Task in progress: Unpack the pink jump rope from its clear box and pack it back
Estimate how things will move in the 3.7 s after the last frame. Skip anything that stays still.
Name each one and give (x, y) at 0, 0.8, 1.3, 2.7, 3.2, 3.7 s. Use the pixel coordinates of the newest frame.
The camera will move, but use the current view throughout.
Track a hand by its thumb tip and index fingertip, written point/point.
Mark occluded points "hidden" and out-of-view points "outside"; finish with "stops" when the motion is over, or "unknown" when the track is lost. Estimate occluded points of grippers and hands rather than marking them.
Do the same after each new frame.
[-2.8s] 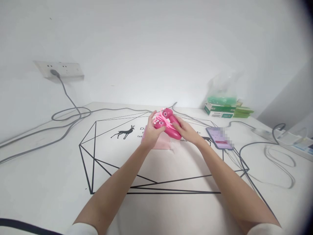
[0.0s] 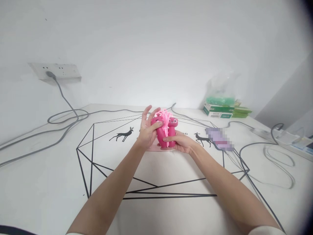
left hand: (161, 123)/(151, 107) (147, 114)/(153, 111) (164, 126)/(160, 114) (157, 123)/(154, 112) (163, 125)/(159, 112) (166, 128)/(162, 114)
right hand: (163, 140)/(160, 133) (167, 139)/(165, 135) (166, 141)/(163, 135) (176, 145)/(166, 137) (171, 141)/(165, 138) (167, 141)/(163, 134)

